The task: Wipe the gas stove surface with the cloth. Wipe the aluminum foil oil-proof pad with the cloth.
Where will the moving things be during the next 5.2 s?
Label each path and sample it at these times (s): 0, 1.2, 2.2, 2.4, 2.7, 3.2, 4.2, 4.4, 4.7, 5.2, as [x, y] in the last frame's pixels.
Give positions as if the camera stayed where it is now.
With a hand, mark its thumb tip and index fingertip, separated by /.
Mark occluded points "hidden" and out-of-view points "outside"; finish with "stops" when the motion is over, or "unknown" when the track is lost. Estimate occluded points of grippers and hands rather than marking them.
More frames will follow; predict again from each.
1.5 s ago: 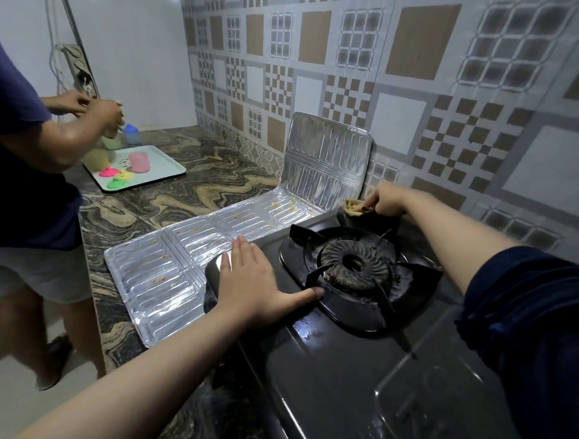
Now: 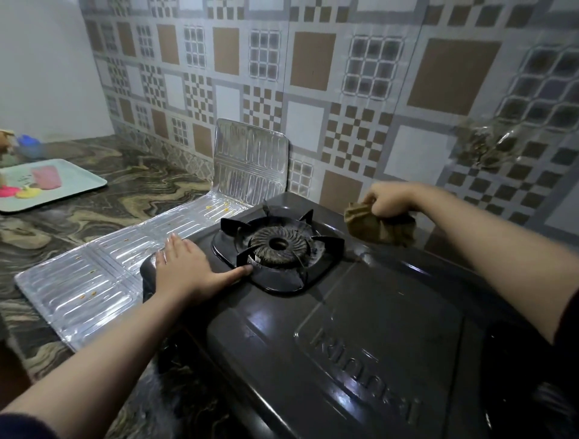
brown cloth: [378, 224] [319, 209] [308, 182] [293, 196] [309, 201] [341, 223] [253, 262] [148, 237] [69, 234] [48, 239]
left hand: [252, 270]/[185, 238] [252, 266]/[187, 238] [251, 269]/[189, 237] [251, 266]/[190, 235] [250, 269]/[189, 236] [250, 271]/[187, 239] [191, 260]/[175, 269] [119, 265]/[112, 269] [54, 283]/[35, 282] [53, 300]/[23, 267]
right hand: [379, 212]/[360, 220] [328, 208]/[315, 213] [314, 181]/[302, 174] [307, 193]/[285, 186] [332, 206]/[311, 201] [364, 236]/[338, 222] [265, 257]/[252, 255] [158, 218]/[157, 224] [61, 229]/[73, 227] [57, 244]/[57, 242]

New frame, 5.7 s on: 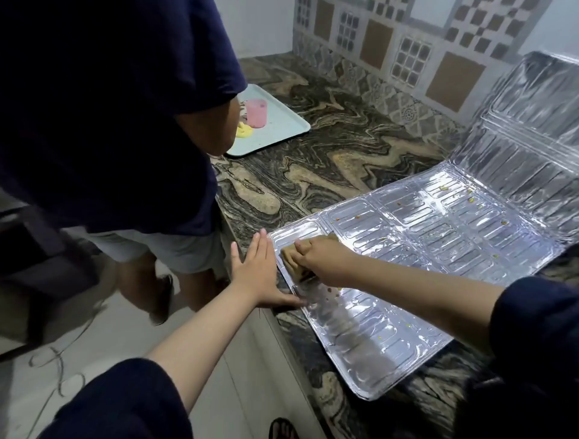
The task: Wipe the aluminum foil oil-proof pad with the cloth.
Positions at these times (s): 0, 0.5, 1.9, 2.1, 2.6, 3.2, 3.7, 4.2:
brown cloth: [297, 260] [348, 353] [305, 232] [305, 230] [319, 285] [396, 329] [296, 216] [328, 265]
folding aluminum foil pad: [469, 234] [469, 234] [469, 234] [469, 234] [451, 234] [440, 241] [435, 222] [439, 236]
left hand: [309, 303]/[267, 234] [313, 303]/[269, 234] [288, 308]/[259, 238] [292, 308]/[267, 238] [298, 311]/[265, 238] [285, 317]/[255, 241] [330, 318]/[283, 243] [329, 319]/[284, 241]
right hand: [312, 263]/[293, 244] [376, 350]/[356, 339] [288, 254]/[297, 223] [293, 251]/[297, 228] [336, 303]/[320, 287] [411, 313]/[385, 319] [318, 218]/[297, 203] [360, 272]/[319, 255]

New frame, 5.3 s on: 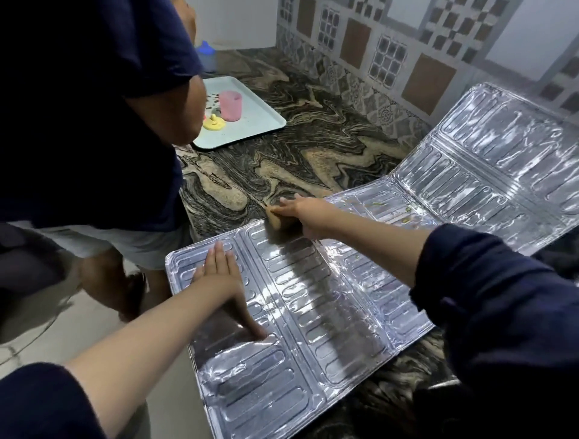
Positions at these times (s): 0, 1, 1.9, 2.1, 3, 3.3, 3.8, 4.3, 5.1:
brown cloth: [281, 220] [348, 318] [312, 218] [298, 224] [391, 329] [329, 227] [280, 222] [342, 303] [304, 183]
folding aluminum foil pad: [398, 258] [386, 251] [392, 267] [390, 277] [385, 251] [356, 246] [348, 263] [344, 250] [344, 252]
left hand: [268, 337]/[226, 250] [308, 328]/[265, 243] [312, 323]/[276, 236] [312, 324]/[277, 237] [311, 321]/[269, 235] [287, 315]/[252, 230] [262, 311]/[252, 225] [263, 308]/[250, 222] [305, 302]/[280, 225]
right hand: [307, 224]/[272, 207] [380, 311]/[335, 313] [335, 218]/[302, 211] [322, 226]/[293, 210] [423, 305]/[389, 325] [357, 223]/[322, 226] [300, 230]/[272, 210] [364, 301]/[330, 298] [322, 183]/[304, 179]

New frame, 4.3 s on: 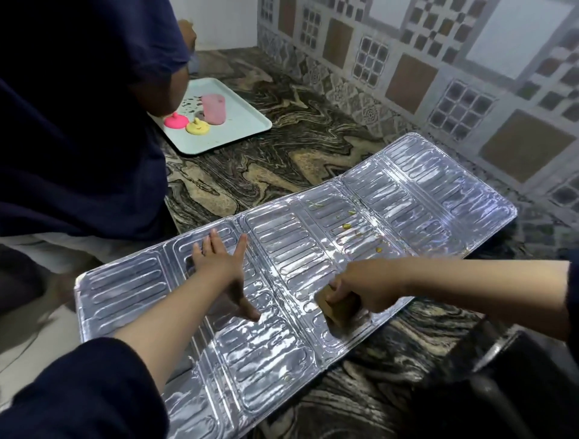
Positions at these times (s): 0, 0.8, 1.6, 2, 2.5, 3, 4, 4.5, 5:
brown cloth: [338, 307] [295, 187] [354, 284] [370, 313] [279, 235] [345, 346] [329, 243] [316, 204] [309, 231]
folding aluminum foil pad: [337, 253] [338, 251] [334, 254] [331, 268] [329, 281] [327, 276] [341, 290] [331, 277] [333, 281]
left hand: [259, 317]/[241, 229] [302, 308]/[272, 231] [305, 307]/[270, 229] [296, 324]/[268, 238] [292, 336]/[261, 246] [294, 337]/[260, 246] [292, 337]/[262, 246] [293, 337]/[262, 245] [320, 319]/[278, 237]
right hand: [360, 304]/[326, 302] [313, 187]/[295, 183] [376, 289]/[346, 280] [399, 282]/[385, 302] [302, 248]/[273, 221] [378, 344]/[334, 331] [338, 240]/[324, 234] [331, 212]/[325, 200] [333, 245]/[310, 207]

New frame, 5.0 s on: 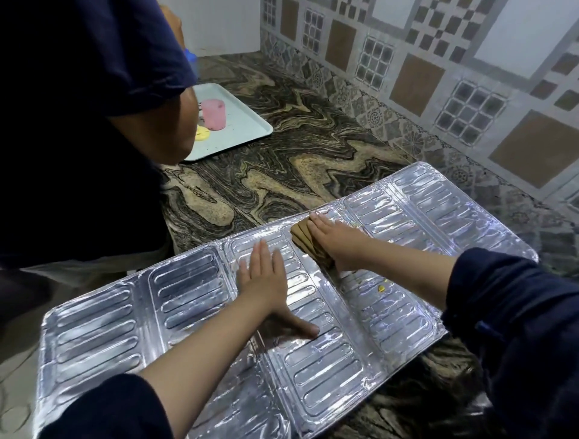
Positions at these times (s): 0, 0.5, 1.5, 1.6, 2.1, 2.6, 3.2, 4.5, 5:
brown cloth: [309, 240] [340, 283] [318, 219] [322, 230] [363, 289] [406, 356] [289, 271] [317, 255] [315, 247]
folding aluminum foil pad: [333, 294] [327, 298] [315, 309] [315, 308] [311, 306] [309, 307] [315, 312] [275, 342] [275, 334]
left hand: [318, 336]/[276, 247] [322, 338]/[284, 248] [300, 362]/[272, 259] [300, 361]/[273, 261] [303, 360]/[273, 260] [303, 361]/[272, 259] [297, 360]/[264, 273] [299, 333]/[256, 253] [327, 317]/[293, 242]
right hand: [334, 255]/[310, 215] [375, 290]/[335, 251] [345, 224]/[313, 208] [349, 238]/[315, 214] [402, 299]/[362, 286] [430, 349]/[436, 357] [326, 282]/[280, 262] [342, 279]/[317, 236] [346, 264]/[312, 229]

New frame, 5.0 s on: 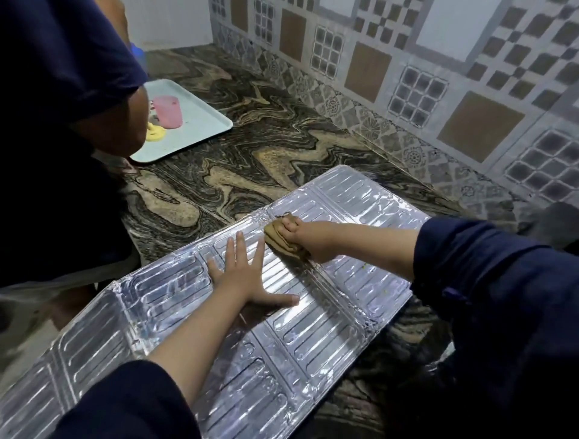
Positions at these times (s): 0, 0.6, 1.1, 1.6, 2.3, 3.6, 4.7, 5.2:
brown cloth: [283, 238] [391, 327] [276, 212] [273, 223] [338, 295] [342, 249] [298, 216] [320, 229]
folding aluminum foil pad: [251, 328] [254, 323] [225, 344] [221, 338] [223, 336] [219, 324] [210, 317] [209, 316]
left hand: [300, 304]/[261, 236] [297, 307]/[259, 238] [276, 328]/[245, 249] [312, 312]/[262, 237] [314, 314]/[261, 239] [317, 312]/[267, 237] stops
right hand: [315, 251]/[278, 220] [408, 310]/[391, 316] [301, 214]/[272, 203] [299, 230]/[269, 207] [371, 289]/[346, 294] [379, 254]/[339, 254] [324, 231]/[296, 201] [346, 242]/[320, 221]

